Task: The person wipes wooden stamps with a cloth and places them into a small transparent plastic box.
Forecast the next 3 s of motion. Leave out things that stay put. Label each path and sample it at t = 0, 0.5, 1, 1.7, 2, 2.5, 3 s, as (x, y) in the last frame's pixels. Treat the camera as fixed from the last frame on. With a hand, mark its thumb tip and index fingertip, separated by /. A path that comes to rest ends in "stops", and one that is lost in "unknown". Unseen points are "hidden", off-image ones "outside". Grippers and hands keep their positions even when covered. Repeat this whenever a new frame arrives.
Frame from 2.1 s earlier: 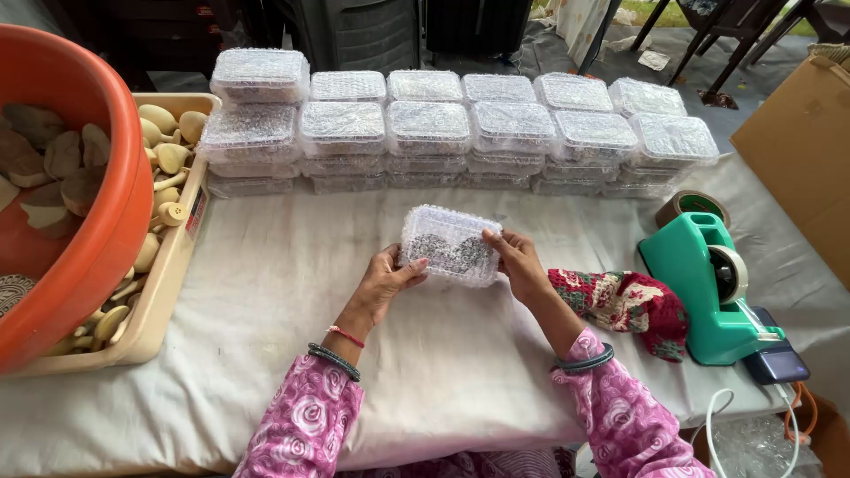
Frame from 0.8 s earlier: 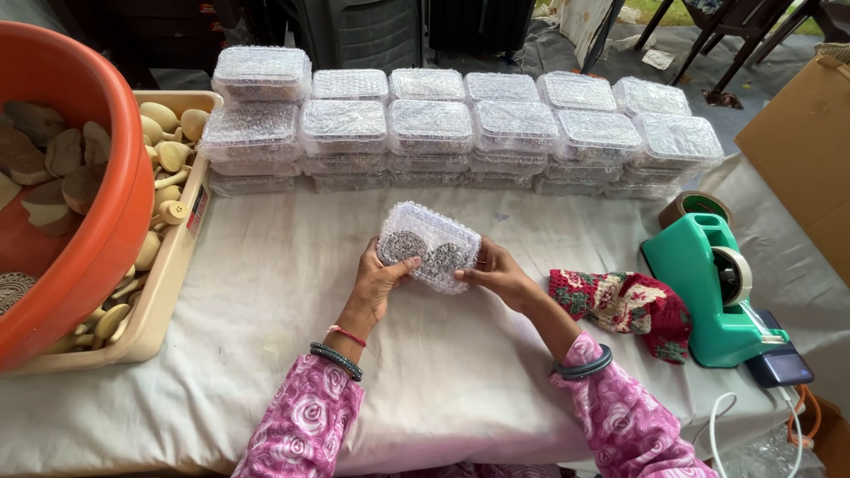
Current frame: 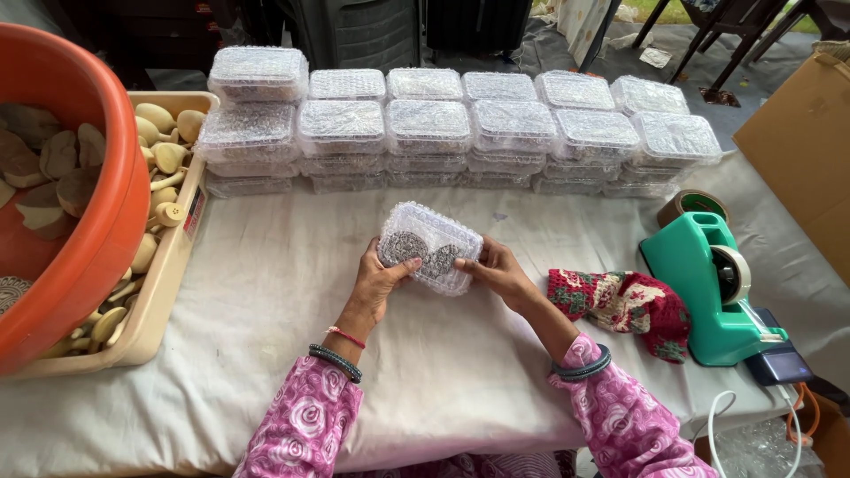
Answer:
bubble-wrapped clear plastic box: (430, 247) (438, 247) (450, 244) (405, 88) (358, 54) (347, 64) (346, 77)
left hand: (419, 260)/(404, 237) (425, 260)/(417, 239) (413, 243)/(408, 249) (394, 242)/(398, 248) (402, 251)/(404, 254) stops
right hand: (459, 261)/(455, 243) (468, 255)/(466, 244) (496, 233)/(479, 237) (447, 97)/(441, 109) (386, 48)/(391, 65) (372, 51)/(390, 81) (405, 57)/(406, 78)

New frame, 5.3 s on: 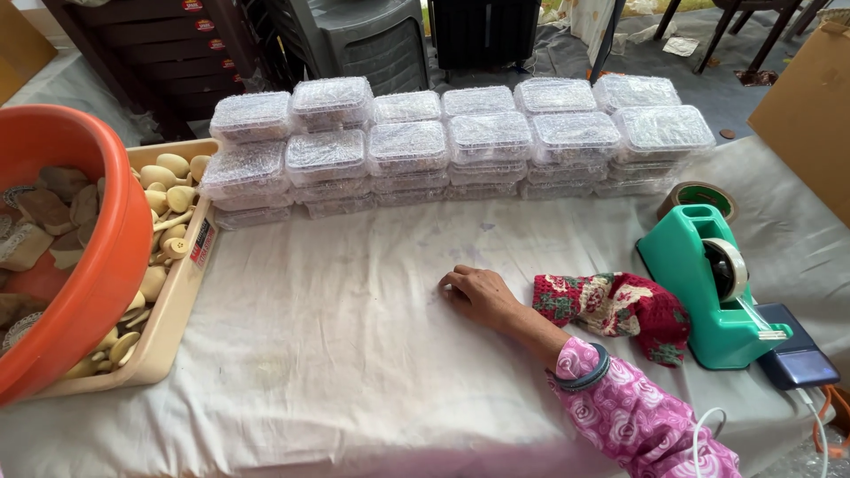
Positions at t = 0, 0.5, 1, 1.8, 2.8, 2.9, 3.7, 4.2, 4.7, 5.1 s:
red patterned knitted cloth: (615, 308) (615, 308) (615, 308) (615, 308) (569, 298) (573, 297) (410, 257) (421, 257) (427, 253) (429, 248)
carved wooden stamp: hidden hidden hidden (454, 247) (432, 270) (432, 269) (414, 271) stops
right hand: (448, 294)/(444, 288) (447, 294)/(442, 289) (445, 293)/(441, 288) (463, 240)/(455, 239) (588, 299)/(607, 264) (604, 297)/(615, 254) (415, 279)/(405, 254) (433, 277)/(421, 257) (438, 269)/(426, 256) (437, 268)/(425, 257)

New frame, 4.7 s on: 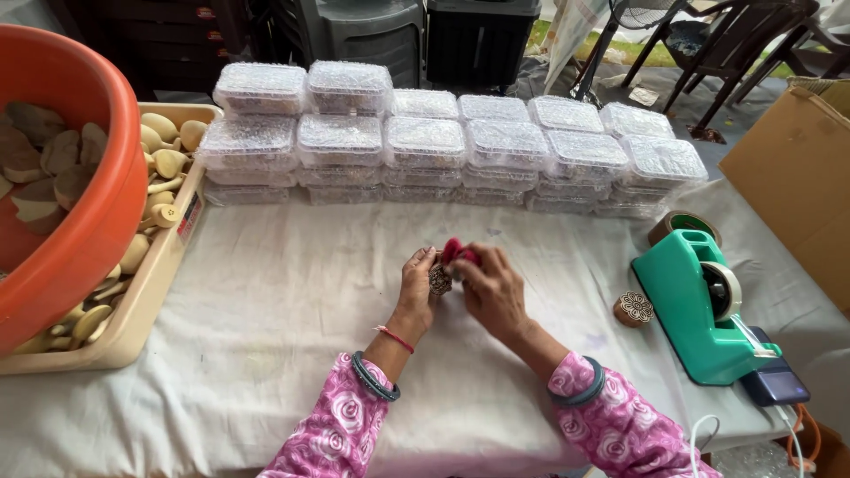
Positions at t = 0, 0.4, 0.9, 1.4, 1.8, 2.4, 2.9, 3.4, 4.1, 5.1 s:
red patterned knitted cloth: (457, 258) (459, 252) (471, 262) (465, 278) (440, 288) (455, 296) (483, 273) (467, 281) (469, 280) (466, 289)
carved wooden stamp: (440, 276) (438, 278) (440, 279) (449, 279) (419, 266) (425, 270) (457, 266) (443, 254) (450, 264) (442, 249)
left hand: (431, 246)/(442, 250) (425, 246)/(442, 252) (416, 241)/(444, 259) (446, 245)/(450, 255) (403, 237)/(425, 251) (413, 236)/(433, 246) (453, 253)/(463, 258) (434, 245)/(451, 249) (449, 251)/(466, 254) (442, 247)/(439, 236)
right hand: (465, 275)/(457, 260) (464, 273)/(455, 261) (476, 266)/(470, 248) (468, 267)/(461, 252) (452, 305)/(435, 288) (460, 288)/(451, 267) (485, 258)/(482, 234) (466, 275)/(459, 260) (476, 262)/(466, 240) (477, 277)/(467, 249)

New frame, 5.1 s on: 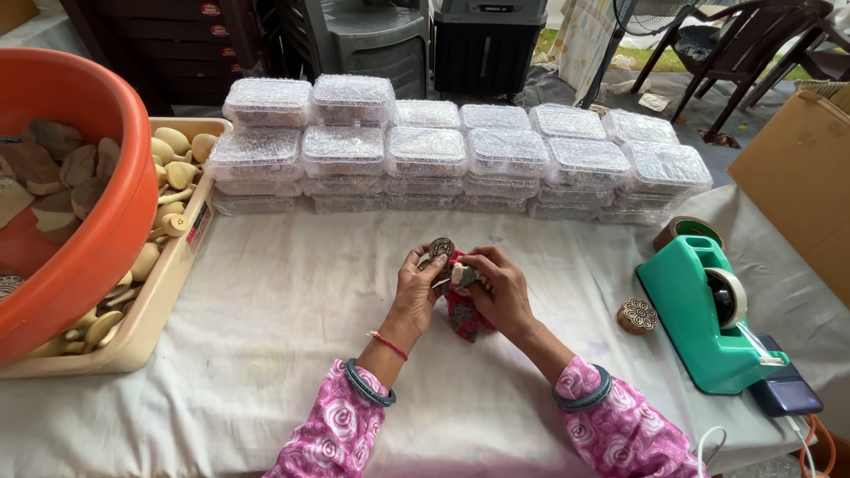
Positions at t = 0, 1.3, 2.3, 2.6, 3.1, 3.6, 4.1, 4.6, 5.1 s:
red patterned knitted cloth: (464, 295) (481, 303) (478, 303) (476, 299) (457, 273) (476, 289) (459, 285) (465, 294) (458, 290)
carved wooden stamp: (441, 256) (449, 277) (450, 278) (442, 270) (443, 273) (440, 263) (440, 279) (440, 259) (442, 255)
left hand: (440, 254)/(437, 243) (470, 292)/(456, 261) (463, 292)/(453, 259) (459, 283)/(442, 253) (454, 285)/(445, 257) (458, 278)/(432, 246) (456, 288)/(447, 258) (452, 258)/(440, 251) (438, 252)/(449, 253)
right hand: (474, 284)/(463, 256) (476, 289)/(464, 272) (472, 285)/(469, 267) (468, 288)/(467, 269) (452, 288)/(452, 252) (472, 283)/(463, 263) (457, 292)/(446, 270) (464, 270)/(465, 253) (466, 287)/(460, 259)

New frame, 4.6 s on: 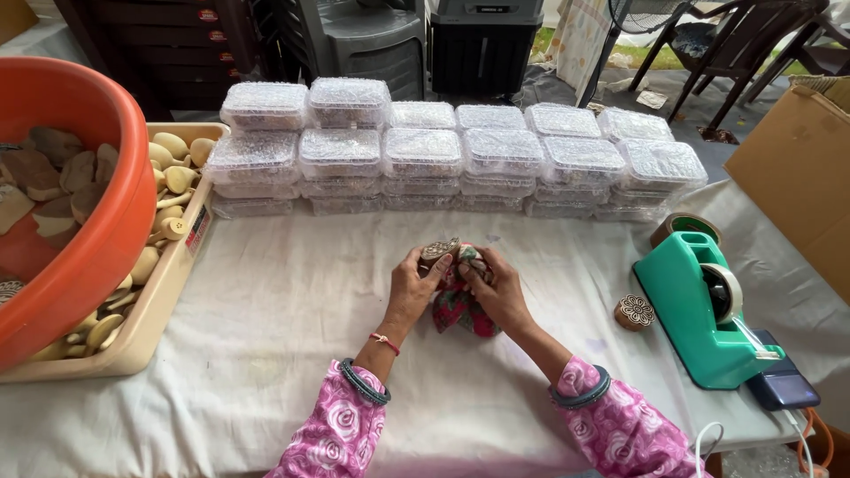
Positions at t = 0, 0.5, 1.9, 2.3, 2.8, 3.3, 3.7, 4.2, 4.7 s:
red patterned knitted cloth: (462, 292) (455, 288) (462, 306) (462, 298) (457, 319) (463, 295) (453, 301) (467, 309) (449, 319)
carved wooden stamp: (437, 258) (439, 254) (436, 273) (436, 276) (433, 273) (438, 275) (436, 284) (446, 293) (425, 275)
left hand: (448, 257)/(437, 250) (435, 250)/(446, 251) (430, 248)/(437, 257) (431, 247)/(450, 260) (424, 244)/(439, 255) (432, 248)/(445, 255) (436, 252)/(429, 242) (452, 264)/(439, 236) (417, 248)/(426, 249)
right hand: (461, 268)/(462, 251) (463, 285)/(457, 257) (452, 289)/(455, 268) (464, 287)/(456, 263) (453, 299)/(442, 276) (463, 279)/(459, 255) (462, 294)/(450, 269) (472, 281)/(455, 271) (441, 305)/(438, 278)

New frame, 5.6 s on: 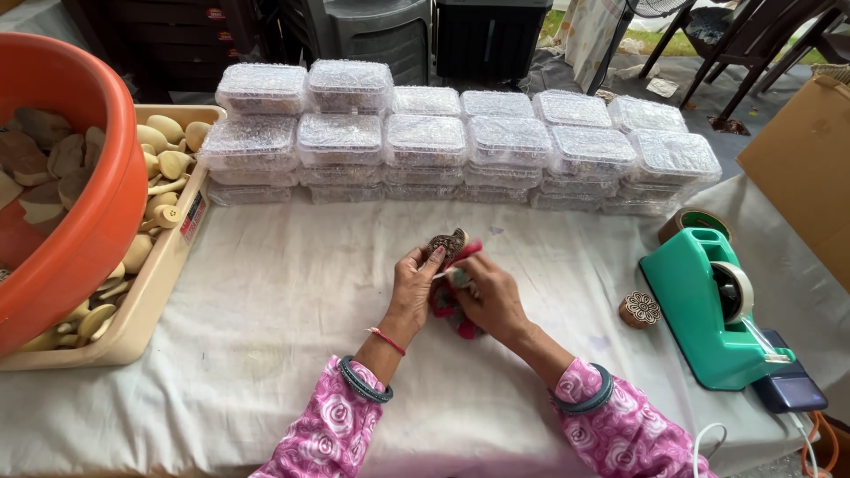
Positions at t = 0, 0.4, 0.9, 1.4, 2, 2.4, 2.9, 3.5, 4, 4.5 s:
red patterned knitted cloth: (456, 292) (490, 268) (449, 251) (466, 264) (450, 262) (468, 258) (473, 266) (461, 276) (460, 284) (473, 285)
carved wooden stamp: (445, 248) (443, 246) (429, 257) (444, 262) (436, 258) (447, 257) (452, 262) (446, 254) (454, 252) (452, 266)
left hand: (441, 248)/(447, 245) (446, 259)/(439, 237) (442, 263)/(428, 228) (443, 250)/(442, 247) (432, 248)/(438, 243) (435, 248)/(443, 243) (440, 252)/(451, 246) (430, 249)/(441, 239) (446, 250)/(456, 244) (439, 248)/(455, 250)
right hand: (457, 280)/(460, 261) (492, 249)/(493, 235) (464, 294)/(441, 270) (479, 271)/(468, 246) (460, 298)/(445, 276) (470, 279)/(460, 254) (478, 267)/(474, 246) (464, 274)/(461, 258) (471, 279)/(462, 257) (480, 263)/(480, 246)

